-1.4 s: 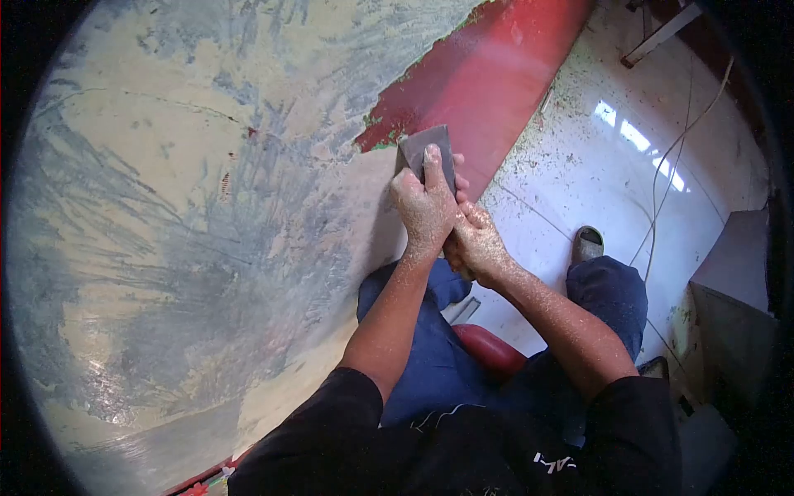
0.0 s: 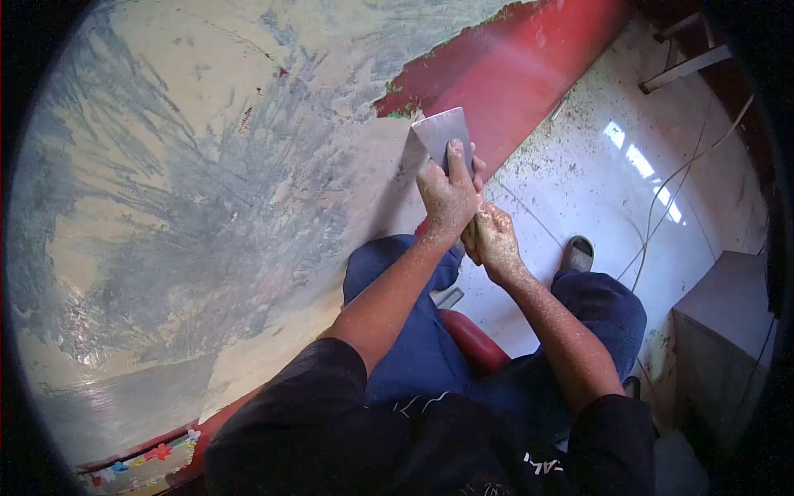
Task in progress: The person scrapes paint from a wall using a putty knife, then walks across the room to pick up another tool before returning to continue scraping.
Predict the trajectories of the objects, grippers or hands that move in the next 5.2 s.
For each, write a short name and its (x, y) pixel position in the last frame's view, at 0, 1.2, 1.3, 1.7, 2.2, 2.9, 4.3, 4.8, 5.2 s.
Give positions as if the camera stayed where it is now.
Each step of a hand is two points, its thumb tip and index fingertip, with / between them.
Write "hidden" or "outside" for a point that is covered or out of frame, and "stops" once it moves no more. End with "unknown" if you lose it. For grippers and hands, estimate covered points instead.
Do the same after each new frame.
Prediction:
metal putty knife: (447, 139) (445, 126) (443, 128) (451, 130) (443, 135) (442, 131) (445, 139) (440, 132) (430, 117)
left hand: (459, 148)/(475, 159) (458, 130)/(473, 146) (457, 128)/(471, 145) (461, 137)/(476, 155) (455, 138)/(472, 152) (454, 134)/(473, 149) (456, 142)/(472, 152) (453, 132)/(472, 145) (449, 134)/(466, 146)
right hand: (476, 201)/(460, 218) (469, 192)/(451, 210) (468, 190)/(450, 211) (475, 200)/(457, 219) (470, 198)/(457, 217) (473, 192)/(459, 218) (472, 195)/(459, 219) (471, 192)/(461, 215) (467, 185)/(454, 213)

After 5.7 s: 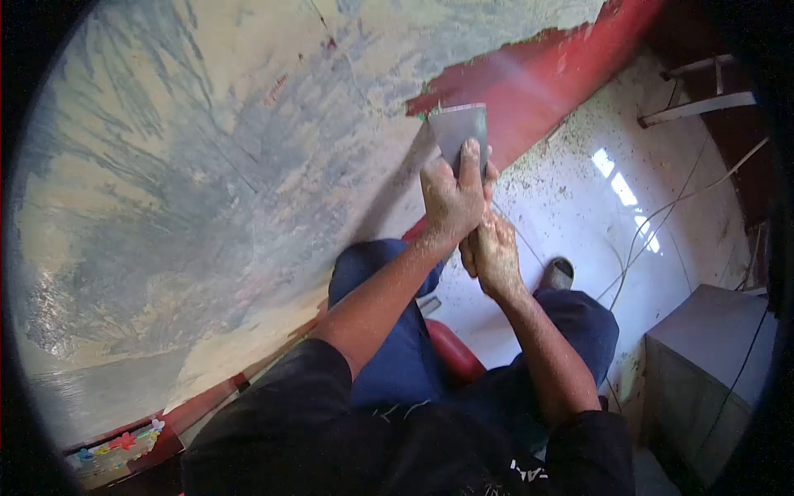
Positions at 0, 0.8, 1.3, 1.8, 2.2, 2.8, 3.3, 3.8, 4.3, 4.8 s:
metal putty knife: (460, 136) (460, 129) (454, 112) (460, 147) (453, 142) (454, 135) (448, 119) (457, 127) (459, 126) (455, 114)
left hand: (474, 148)/(486, 165) (477, 138)/(490, 155) (473, 131)/(485, 151) (473, 153)/(486, 165) (464, 143)/(477, 158) (470, 143)/(483, 158) (468, 135)/(482, 149) (475, 132)/(487, 148) (476, 135)/(491, 153) (476, 123)/(492, 143)

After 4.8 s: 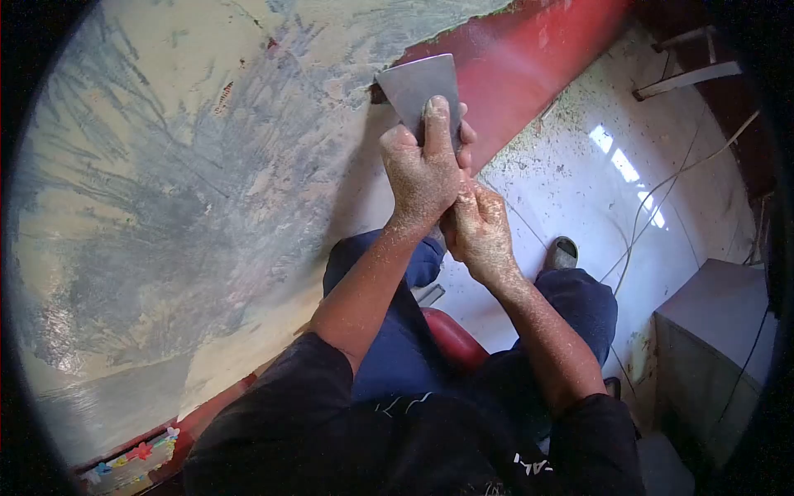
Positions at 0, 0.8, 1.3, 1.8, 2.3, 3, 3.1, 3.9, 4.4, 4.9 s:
metal putty knife: (426, 95) (431, 103) (426, 110) (420, 115) (412, 108) (419, 111) (420, 118) (421, 117) (420, 110) (431, 111)
left hand: (446, 102)/(467, 122) (450, 110)/(468, 128) (444, 117)/(464, 134) (437, 122)/(457, 139) (433, 124)/(454, 144) (432, 116)/(455, 137) (433, 122)/(455, 141) (439, 114)/(458, 133) (439, 115)/(457, 133) (447, 116)/(465, 136)
right hand: (456, 182)/(443, 205) (457, 183)/(442, 210) (455, 189)/(441, 215) (453, 186)/(441, 214) (447, 190)/(435, 220) (449, 191)/(434, 221) (449, 193)/(434, 219) (452, 184)/(440, 214) (451, 185)/(439, 216) (463, 187)/(449, 223)

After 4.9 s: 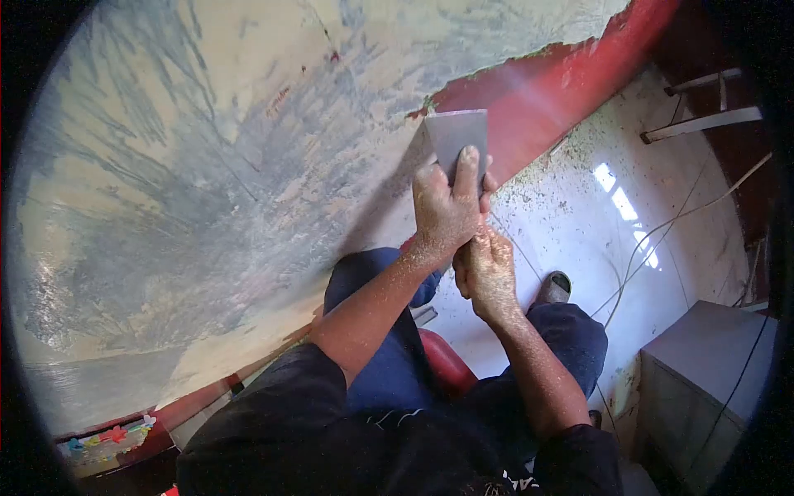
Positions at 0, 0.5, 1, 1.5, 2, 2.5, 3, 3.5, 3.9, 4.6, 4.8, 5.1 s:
metal putty knife: (458, 144) (457, 127) (454, 138) (453, 140) (452, 143) (448, 144) (439, 147) (444, 148) (447, 129) (447, 144) stops
left hand: (474, 152)/(486, 172) (472, 137)/(487, 160) (469, 149)/(484, 170) (468, 147)/(483, 168) (464, 150)/(481, 172) (461, 148)/(478, 171) (456, 146)/(475, 170) (461, 148)/(475, 168) (462, 144)/(476, 164) (464, 151)/(479, 174) stops
right hand: (479, 220)/(461, 252) (474, 212)/(458, 243) (472, 219)/(455, 247) (471, 224)/(451, 249) (467, 223)/(451, 250) (463, 228)/(447, 252) stops

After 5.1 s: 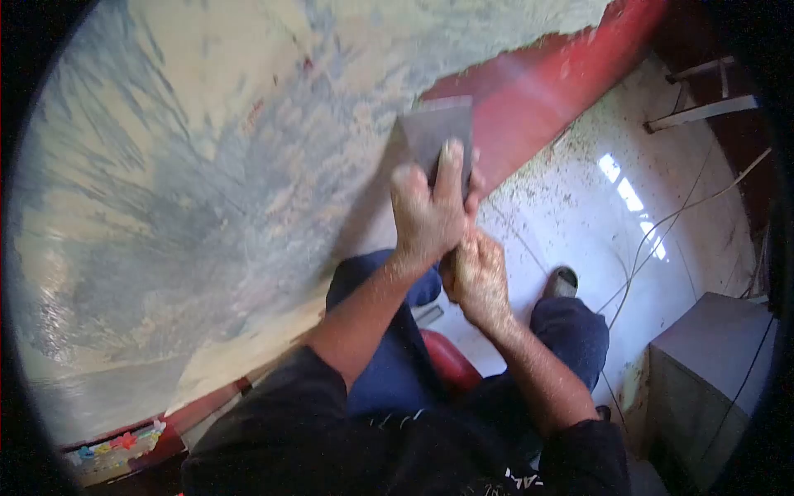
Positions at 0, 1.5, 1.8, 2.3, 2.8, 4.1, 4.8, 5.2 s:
metal putty knife: (439, 136) (445, 147) (448, 142) (514, 123) (631, 216) (661, 217) (661, 249) (638, 235)
left hand: (458, 152)/(474, 173) (463, 144)/(480, 167) (466, 142)/(479, 164) (514, 160)/(529, 170) (528, 278)/(522, 261) (508, 344)/(505, 326) (512, 353)/(507, 339) (514, 294)/(519, 292)
right hand: (459, 225)/(443, 252) (464, 223)/(447, 252) (462, 225)/(443, 247) (534, 192)/(504, 218) (610, 230)/(607, 227) (641, 244)/(644, 227) (639, 280)/(648, 251) (613, 271)/(626, 242)

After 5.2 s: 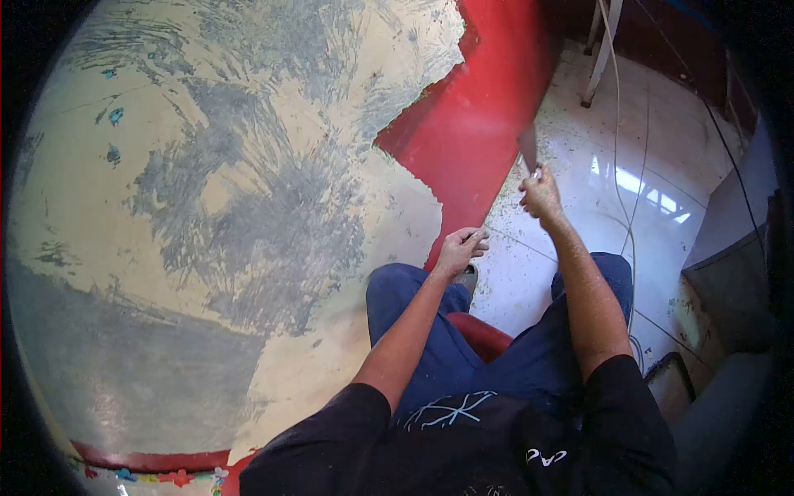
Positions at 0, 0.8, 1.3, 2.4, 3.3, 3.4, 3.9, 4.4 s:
metal putty knife: (530, 151) (497, 228) (445, 194) (401, 181) (425, 176) (425, 173) (417, 178) (415, 179)
left hand: (479, 234)/(486, 235) (482, 262)/(488, 265) (424, 185)/(459, 187) (403, 177)/(408, 183) (411, 173)/(420, 180) (418, 172)/(428, 175) (419, 176)/(435, 188) (416, 175)/(429, 188)
right hand: (527, 181)/(530, 162) (489, 245)/(496, 221) (454, 241)/(459, 233) (420, 210)/(423, 206) (435, 207)/(437, 211) (434, 203)/(434, 210) (430, 207)/(423, 221) (425, 209)/(417, 225)

